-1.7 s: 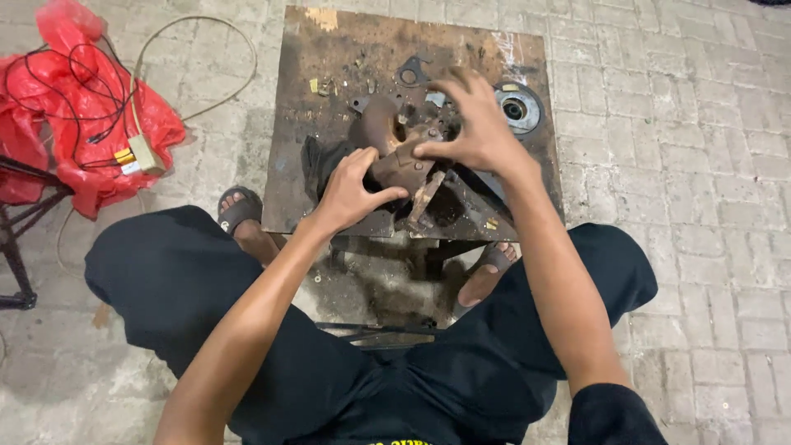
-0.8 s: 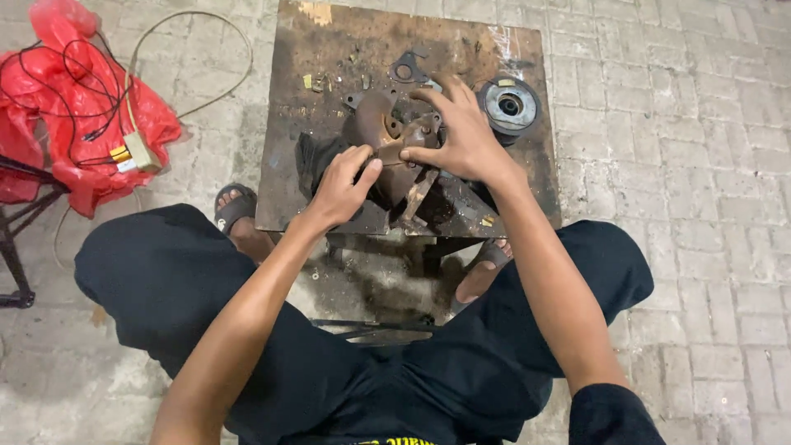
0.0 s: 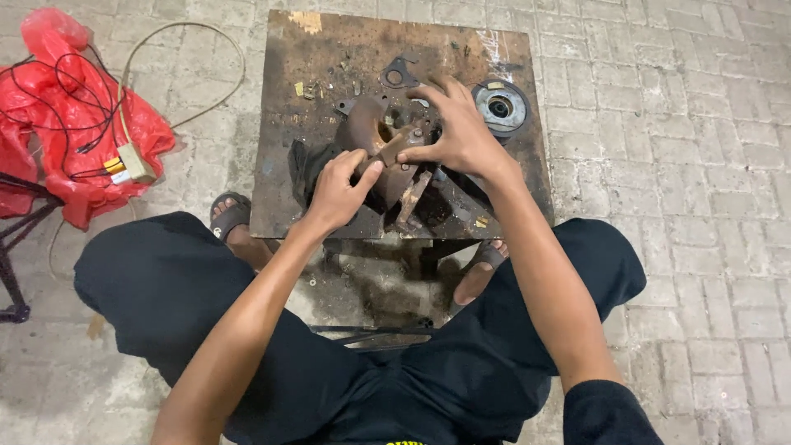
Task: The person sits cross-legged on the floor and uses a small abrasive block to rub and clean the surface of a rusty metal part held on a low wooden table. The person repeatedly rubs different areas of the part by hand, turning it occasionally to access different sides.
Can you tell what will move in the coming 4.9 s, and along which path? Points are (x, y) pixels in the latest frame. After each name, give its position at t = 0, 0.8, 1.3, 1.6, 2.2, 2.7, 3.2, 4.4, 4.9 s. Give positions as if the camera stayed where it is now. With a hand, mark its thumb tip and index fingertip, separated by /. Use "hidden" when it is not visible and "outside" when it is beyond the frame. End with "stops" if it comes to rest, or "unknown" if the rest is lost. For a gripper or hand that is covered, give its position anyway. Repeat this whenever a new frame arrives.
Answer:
small brown abrasive piece: (395, 150) (395, 151) (395, 155) (392, 158) (389, 155) (385, 154) (378, 152) (381, 156) (398, 145)
left hand: (377, 165)/(364, 174) (395, 186)/(372, 159) (399, 202)/(373, 155) (398, 201)/(371, 156) (378, 168)/(371, 169) (378, 168)/(368, 154) (376, 166)/(369, 155) (387, 186)/(378, 164) (390, 190)/(380, 174)
right hand: (404, 164)/(410, 97) (398, 161)/(404, 91) (402, 164)/(401, 75) (407, 166)/(406, 74) (401, 169)/(397, 96) (393, 164)/(394, 96) (391, 153)/(388, 122) (389, 163)/(382, 153) (401, 169)/(402, 150)

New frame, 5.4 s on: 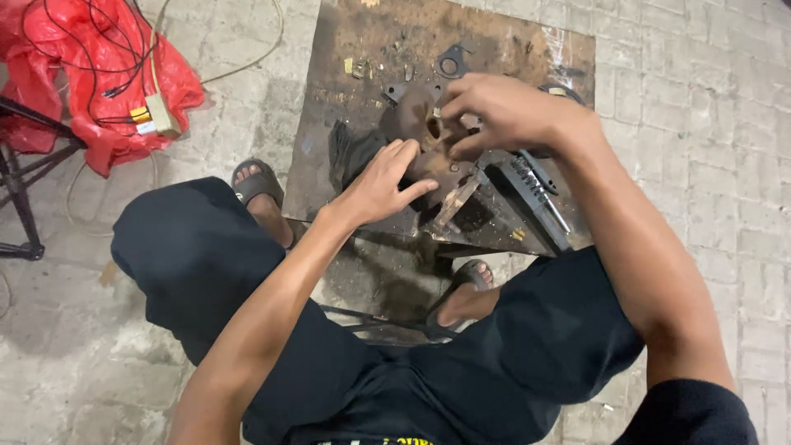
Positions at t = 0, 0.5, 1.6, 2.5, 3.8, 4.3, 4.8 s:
small brown abrasive piece: (452, 133) (465, 126) (433, 139) (433, 138) (461, 123) (438, 135) (431, 143)
left hand: (431, 184)/(413, 165) (430, 182)/(414, 161) (426, 177)/(417, 146) (434, 170)/(421, 140) (432, 199)/(416, 161) (435, 196)/(432, 143) (435, 192)/(426, 147)
right hand: (458, 160)/(466, 137) (479, 139)/(468, 116) (446, 151)/(446, 131) (452, 154)/(441, 140) (468, 144)/(474, 125) (452, 157)/(449, 144) (437, 166)/(434, 146)

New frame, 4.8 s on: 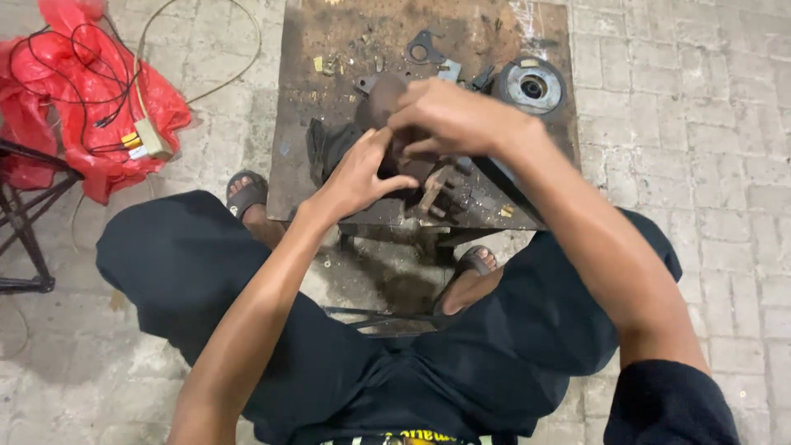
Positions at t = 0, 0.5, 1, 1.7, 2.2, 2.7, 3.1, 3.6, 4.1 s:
small brown abrasive piece: (400, 136) (427, 110) (433, 114) (440, 107) (417, 120) (481, 47) (422, 142) (420, 140) (416, 140)
left hand: (413, 184)/(399, 141) (414, 185)/(395, 149) (417, 189)/(397, 153) (416, 185)/(394, 155) (416, 185)/(400, 142) (416, 185)/(398, 140) (416, 179)/(391, 153) (408, 169)/(396, 145) (405, 167)/(395, 146)
right hand: (410, 158)/(404, 138) (431, 129)/(436, 114) (428, 138)/(430, 123) (439, 129)/(446, 114) (425, 137)/(424, 126) (483, 53)/(502, 53) (424, 149)/(434, 90) (416, 147)/(434, 145) (408, 145)/(432, 138)

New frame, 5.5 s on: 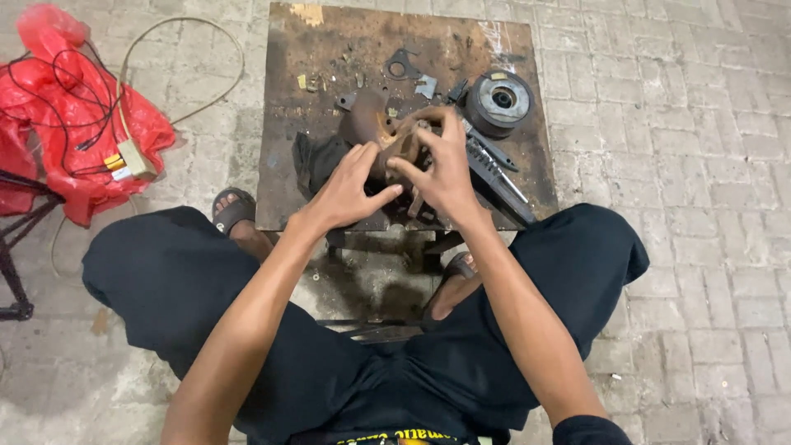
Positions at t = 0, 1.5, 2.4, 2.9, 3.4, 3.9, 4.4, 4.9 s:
left hand: (401, 184)/(387, 159) (396, 182)/(386, 160) (389, 168)/(386, 155) stops
right hand: (387, 159)/(417, 160) (397, 153)/(398, 149) (390, 161)/(407, 152) (409, 135)/(419, 144) (394, 148)/(411, 154) (386, 163)/(397, 152) (413, 133)/(426, 147) (398, 145)/(415, 147)

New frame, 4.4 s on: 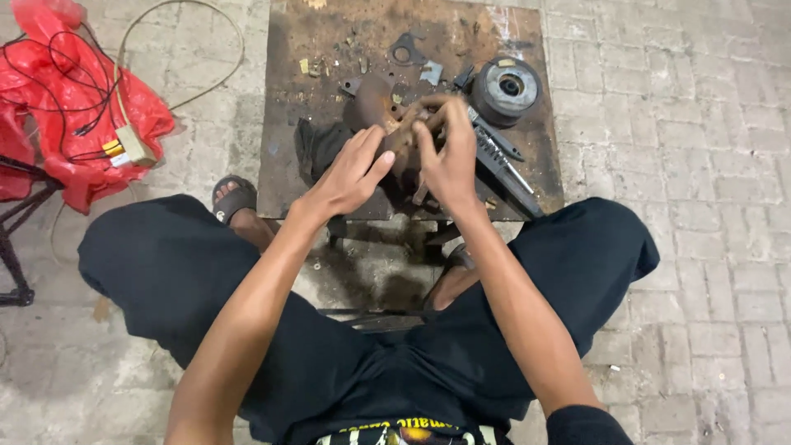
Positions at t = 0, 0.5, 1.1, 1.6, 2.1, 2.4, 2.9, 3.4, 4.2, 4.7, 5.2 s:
left hand: (392, 154)/(390, 146) (391, 151)/(390, 137) (392, 150)/(392, 138) (391, 153)/(390, 138) (390, 157)/(384, 135) (389, 157)/(386, 134) (387, 156)/(381, 132) (382, 150)/(386, 151) (380, 152)/(381, 158) (380, 149)/(383, 155) (379, 153)/(377, 165)
right hand: (417, 122)/(430, 136) (402, 134)/(419, 136) (419, 118)/(433, 132) (404, 131)/(422, 136) (396, 144)/(408, 148) (398, 140)/(416, 144) (397, 137)/(413, 145) (413, 117)/(414, 120) (401, 124)/(419, 144) (386, 150)/(406, 156) (391, 146)/(409, 149)

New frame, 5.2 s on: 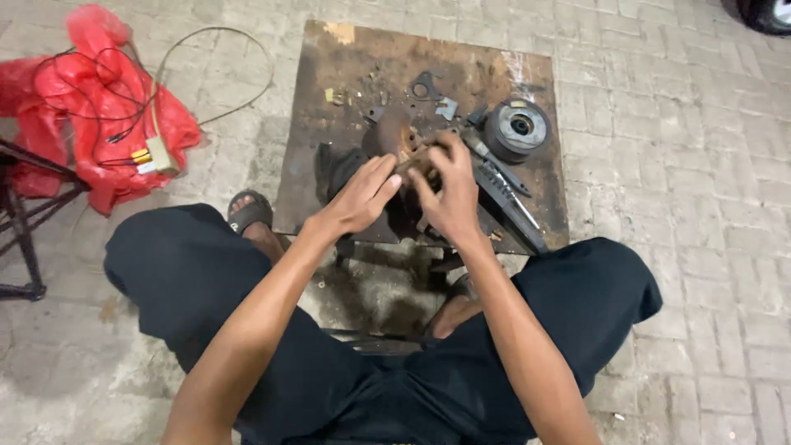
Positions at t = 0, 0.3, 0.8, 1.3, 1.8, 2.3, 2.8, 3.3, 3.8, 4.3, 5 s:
small brown abrasive piece: (413, 162) (415, 164) (415, 164) (428, 153) (432, 149) (437, 149) (425, 152) (416, 154) (409, 159) (417, 158) (410, 154)
left hand: (398, 174)/(394, 185) (399, 174)/(400, 180) (402, 175)/(396, 187) (402, 172)/(400, 178) (406, 177)/(398, 181) (404, 180)/(398, 179) (403, 186)/(396, 166) (398, 178)/(395, 172) (399, 175)/(393, 182) (393, 171)/(386, 181) (402, 171)/(392, 174)
right hand: (409, 168)/(426, 172) (409, 170)/(427, 174) (411, 168)/(426, 174) (432, 147)/(443, 166) (438, 147)/(449, 157) (449, 152)/(438, 143) (434, 157)/(426, 143) (423, 165)/(420, 131) (414, 168)/(418, 120) (428, 164)/(434, 122) (415, 166)/(418, 134)

